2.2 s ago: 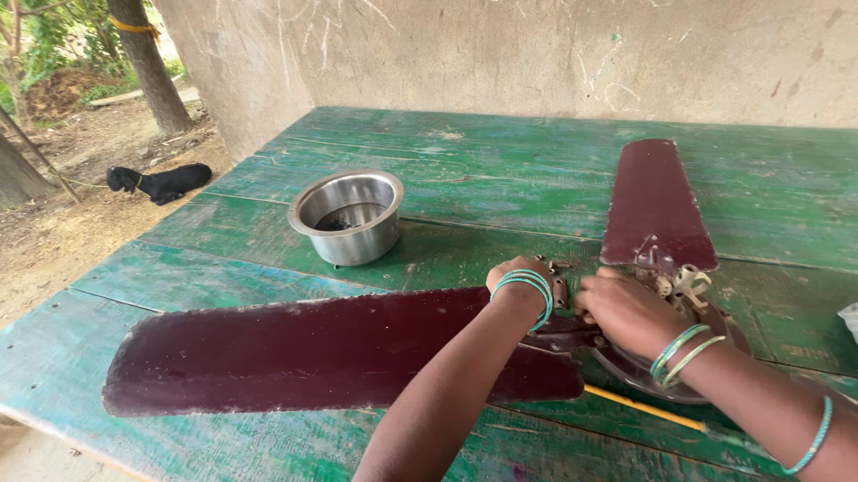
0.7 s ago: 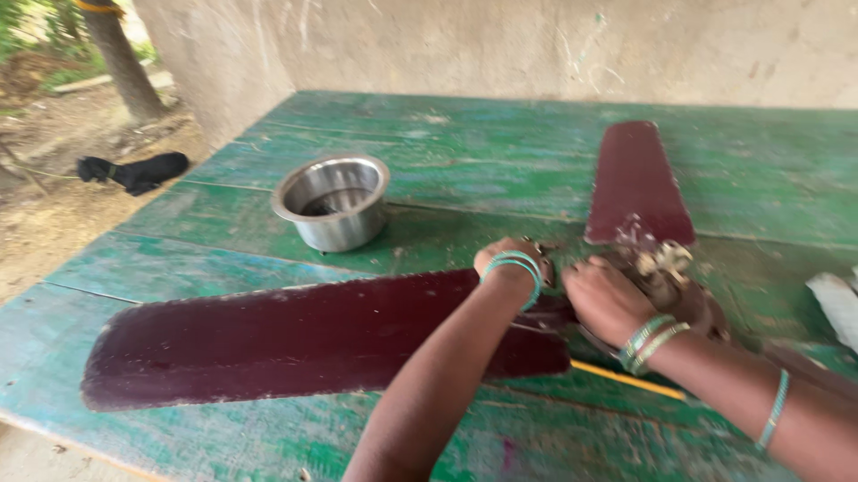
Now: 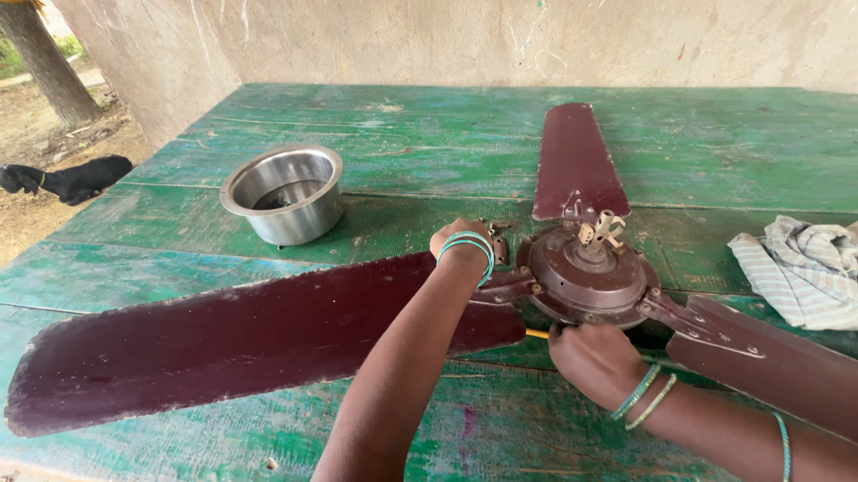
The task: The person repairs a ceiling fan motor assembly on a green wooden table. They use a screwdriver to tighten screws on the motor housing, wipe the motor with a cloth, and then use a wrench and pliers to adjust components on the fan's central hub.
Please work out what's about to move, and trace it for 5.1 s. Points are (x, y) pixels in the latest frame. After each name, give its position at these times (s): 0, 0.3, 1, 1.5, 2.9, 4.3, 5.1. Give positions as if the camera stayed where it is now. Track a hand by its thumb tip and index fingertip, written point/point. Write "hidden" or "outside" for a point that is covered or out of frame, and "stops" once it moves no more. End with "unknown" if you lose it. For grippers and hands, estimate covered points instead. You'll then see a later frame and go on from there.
screwdriver with green handle and yellow shaft: (539, 335) (575, 354) (641, 243) (644, 188) (559, 189) (615, 195) (603, 177)
right hand: (571, 349)/(564, 329) (600, 367)/(595, 359) (646, 243)/(654, 250) (615, 224)/(616, 228) (549, 240)/(564, 233) (608, 208)/(616, 206) (590, 93)/(584, 94)

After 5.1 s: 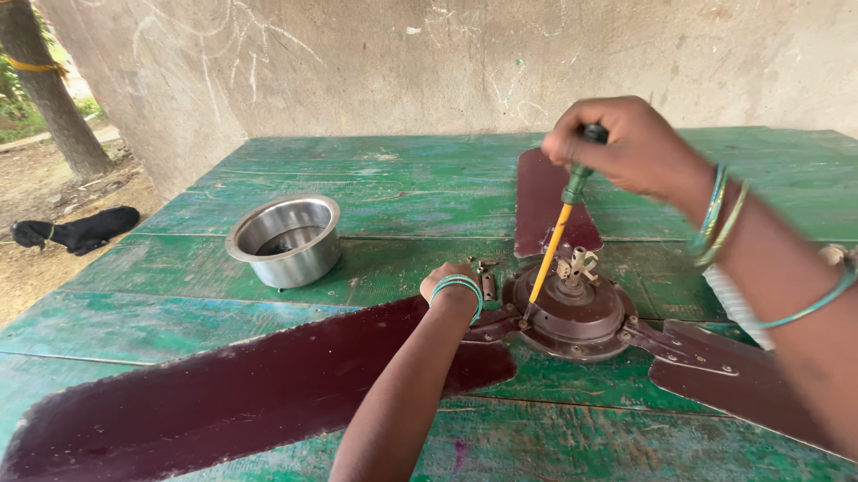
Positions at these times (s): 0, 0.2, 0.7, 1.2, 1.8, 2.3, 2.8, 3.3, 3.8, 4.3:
screwdriver with green handle and yellow shaft: (563, 218) (572, 226) (582, 233) (566, 240) (559, 240) (536, 244) (502, 239) (523, 243) (549, 255) (561, 239)
left hand: (466, 294)/(461, 291) (467, 289)/(462, 289) (465, 293)/(461, 287) (464, 295)/(461, 290) (464, 295)/(460, 290) (488, 303)/(451, 306) (489, 312)/(456, 317) (491, 307)/(463, 311) (487, 301)/(466, 303) (489, 303)/(472, 306)
right hand: (543, 148)/(542, 146) (620, 100)/(597, 153) (624, 112)/(617, 164) (598, 131)/(596, 178) (586, 134)/(587, 179) (534, 146)/(551, 192) (474, 146)/(494, 184) (526, 133)/(526, 174) (606, 119)/(571, 170) (577, 136)/(595, 180)

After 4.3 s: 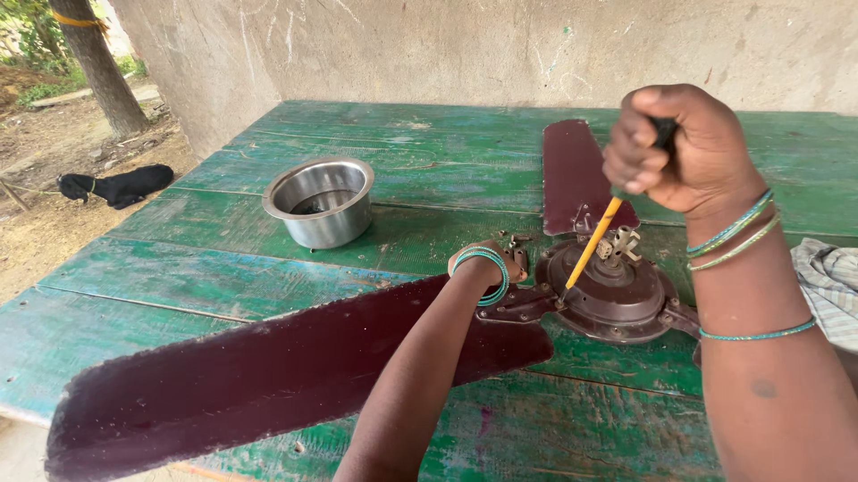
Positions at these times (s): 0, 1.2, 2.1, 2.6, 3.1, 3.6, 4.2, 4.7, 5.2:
screwdriver with green handle and yellow shaft: (613, 208) (614, 197) (627, 192) (624, 189) (621, 184) (620, 184) (598, 184) (572, 185) (590, 184)
left hand: (520, 276)/(501, 279) (515, 276)/(498, 278) (515, 268)/(500, 282) (514, 271)/(499, 285) (513, 269)/(496, 279) (513, 277)/(501, 280) (519, 282)/(501, 271) (515, 287)/(508, 260) (520, 288)/(506, 255)
right hand: (644, 95)/(658, 145) (673, 97)/(674, 144) (722, 52)/(683, 120) (722, 48)/(681, 115) (715, 41)/(673, 109) (713, 42)/(671, 110) (623, 69)/(623, 114) (583, 63)/(607, 111) (620, 61)/(615, 107)

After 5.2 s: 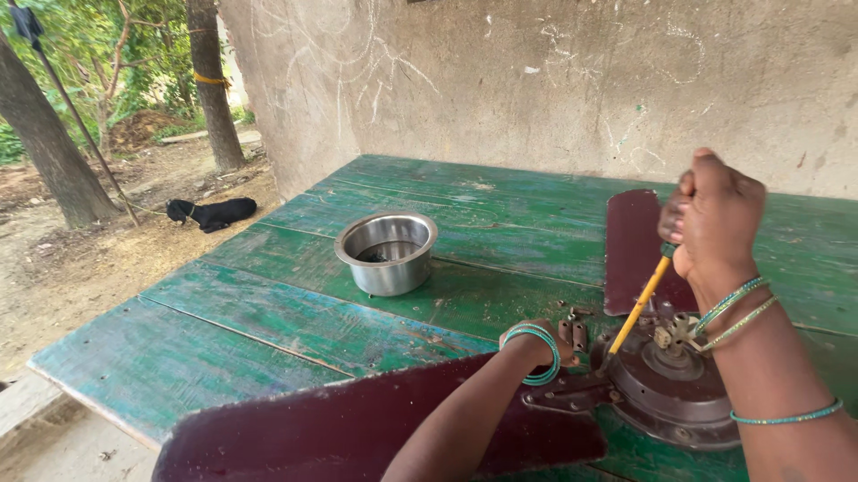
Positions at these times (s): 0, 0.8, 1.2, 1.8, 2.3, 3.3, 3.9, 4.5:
screwdriver with green handle and yellow shaft: (662, 265) (669, 308) (677, 283) (658, 266) (642, 268) (595, 311) (634, 289) (620, 303)
maroon three-blade ceiling fan: (674, 382) (666, 380) (680, 371) (676, 385) (663, 381) (653, 370) (670, 376) (657, 376)
left hand: (577, 360)/(564, 322) (579, 349)/(557, 345) (583, 354)/(558, 342) (575, 363)/(548, 351) (577, 366)/(544, 359) (581, 360)/(554, 350) (575, 361)/(547, 354) (575, 361)/(545, 354)
right hand: (699, 150)/(693, 193) (766, 163)/(737, 207) (702, 153)/(669, 176) (669, 177)/(673, 220) (612, 161)/(633, 204) (568, 201)/(583, 217) (649, 170)/(663, 216) (617, 174)/(631, 216)

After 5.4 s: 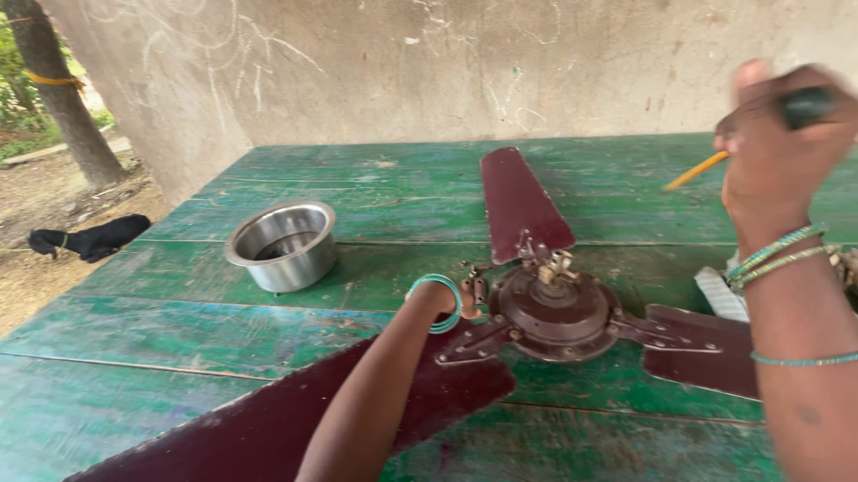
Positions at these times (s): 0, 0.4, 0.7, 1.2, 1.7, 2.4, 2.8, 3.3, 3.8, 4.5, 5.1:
screwdriver with green handle and yellow shaft: (721, 157) (670, 219) (662, 246) (651, 254) (659, 242) stops
small brown metal bracket: (476, 289) (476, 289) (476, 289) (476, 289) (476, 289) (476, 289) (490, 279) (509, 267) (529, 253) (525, 252) (534, 241)
left hand: (475, 318)/(462, 299) (472, 317)/(455, 297) (484, 303)/(465, 308) (458, 288)/(453, 278) (471, 287)/(459, 274) (474, 272)/(469, 275) (480, 281)/(468, 283) (484, 251)/(475, 260) (527, 242)/(531, 254) (527, 241)/(525, 254) (532, 237)/(534, 251)
right hand: (725, 94)/(735, 126) (633, 282)/(623, 270) (642, 293)/(634, 289) (655, 296)/(627, 286) (567, 217)/(561, 210) (535, 215)/(532, 212) (574, 228)/(568, 227) (637, 258)/(632, 260) (636, 339)/(637, 317) (757, 250)/(762, 255) (788, 259)/(803, 255)

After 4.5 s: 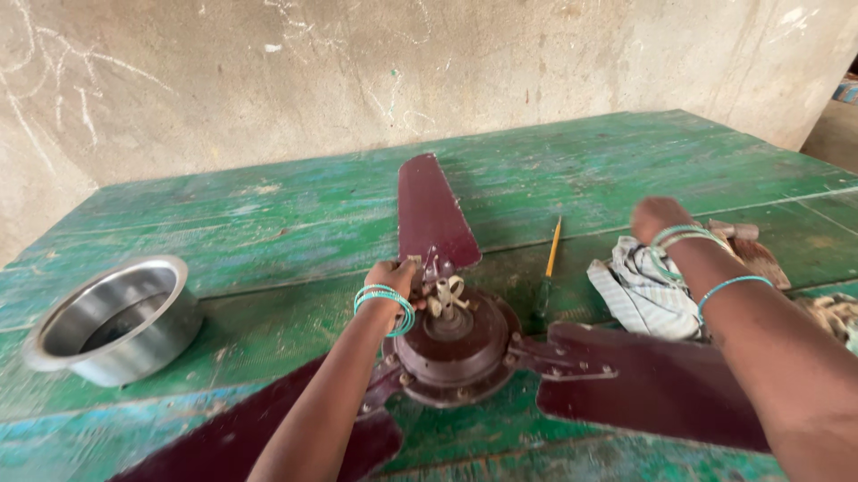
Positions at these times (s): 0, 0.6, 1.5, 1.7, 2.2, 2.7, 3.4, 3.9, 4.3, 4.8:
gray striped cloth: (648, 288) (648, 288) (648, 288) (648, 288) (648, 288) (648, 288) (563, 277) (584, 225) (617, 186) (580, 224)
white cylindrical capacitor with wires: hidden hidden (474, 244) (478, 253) (461, 288) (452, 287) (469, 306) (481, 291) (483, 288) (492, 288)
small brown metal bracket: (414, 272) (424, 254) (391, 269) (386, 279) (380, 305) hidden hidden hidden hidden hidden
left hand: (413, 260)/(415, 273) (420, 252)/(426, 266) (387, 264)/(388, 259) (382, 275)/(382, 261) (376, 281)/(381, 273) (437, 262)/(431, 272) (460, 277)/(450, 289) (474, 264)/(459, 283) (476, 263)/(461, 283) (487, 263)/(471, 282)
right hand: (637, 223)/(642, 226) (664, 227)/(676, 220) (479, 243)/(461, 229) (481, 241)/(473, 240) (471, 278)/(457, 267) (456, 278)/(441, 261) (566, 241)/(579, 235) (648, 156)/(641, 160) (660, 109)/(653, 117) (600, 151)/(600, 155)

